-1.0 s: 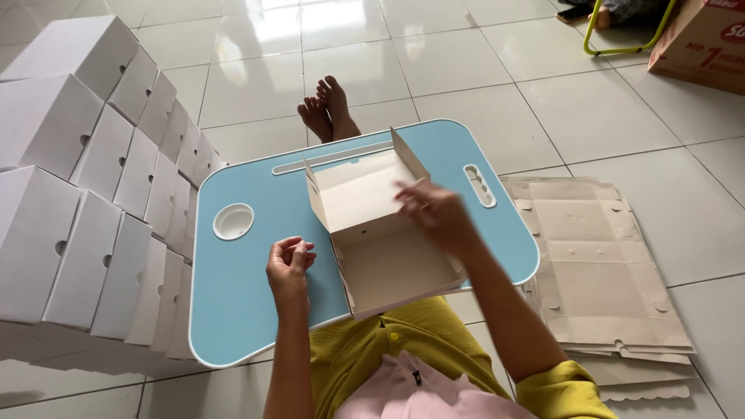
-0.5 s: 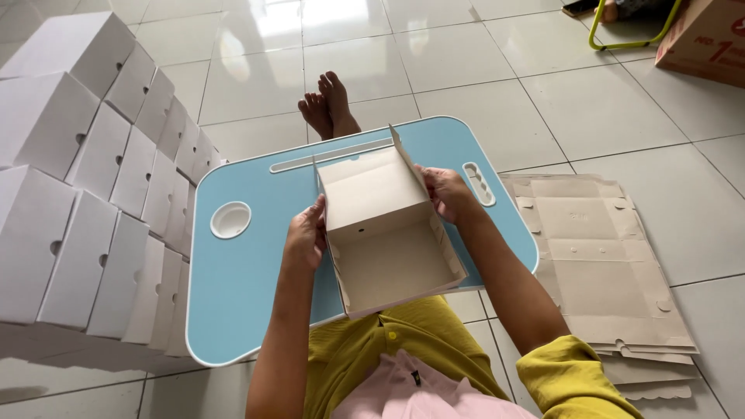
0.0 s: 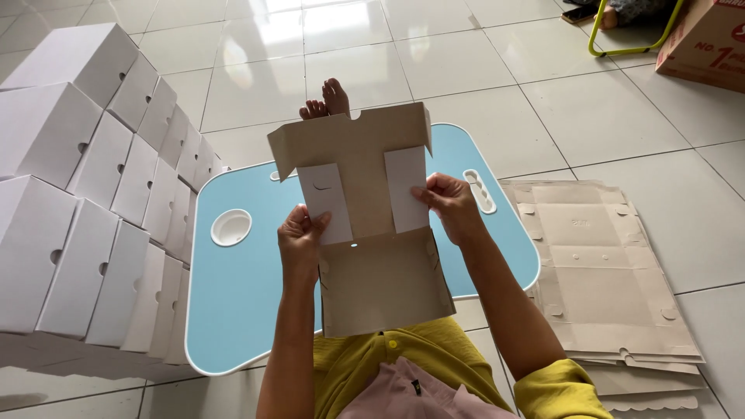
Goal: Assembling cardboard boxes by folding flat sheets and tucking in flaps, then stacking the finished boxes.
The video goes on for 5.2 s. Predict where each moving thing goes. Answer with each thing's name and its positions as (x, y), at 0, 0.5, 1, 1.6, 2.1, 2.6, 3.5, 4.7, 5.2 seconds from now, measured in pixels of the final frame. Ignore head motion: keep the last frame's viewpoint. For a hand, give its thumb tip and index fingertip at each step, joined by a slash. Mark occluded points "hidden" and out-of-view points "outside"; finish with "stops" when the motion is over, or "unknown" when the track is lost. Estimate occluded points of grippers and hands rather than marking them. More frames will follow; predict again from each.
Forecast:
white cardboard box with brown interior: (368, 227) (365, 243) (365, 255) (355, 254) (351, 258) (349, 252) (334, 246) (388, 240) (411, 239)
left hand: (326, 213)/(323, 217) (307, 234)/(298, 216) (404, 318)/(387, 289) (378, 296)/(383, 285) (395, 274)/(396, 268) (394, 261)/(394, 260) (391, 243)/(385, 233) (353, 240)/(308, 218) (384, 253)/(349, 243)
right hand: (416, 187)/(419, 193) (396, 230)/(433, 167) (398, 270)/(423, 231) (396, 291)/(405, 260) (414, 269)/(422, 254) (411, 264)/(414, 259) (404, 237)/(403, 228) (457, 192)/(462, 179) (369, 265)/(378, 255)

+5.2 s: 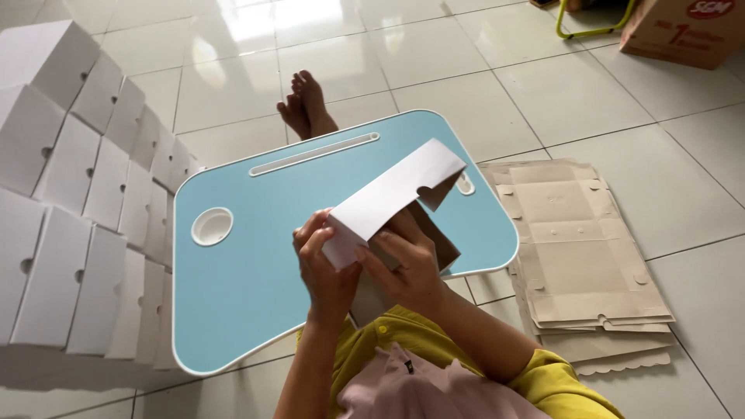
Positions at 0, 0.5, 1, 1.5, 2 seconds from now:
white cardboard box with brown interior: (393, 223) (388, 224) (399, 207) (404, 213) (397, 213)
left hand: (369, 240)/(333, 230) (348, 250)/(347, 253) (347, 235)/(335, 228) (340, 234)/(340, 222) (342, 232)/(340, 225)
right hand: (353, 250)/(361, 240) (374, 214)/(368, 221) (357, 225)/(356, 227) (356, 224)/(355, 227) (352, 229)/(350, 231)

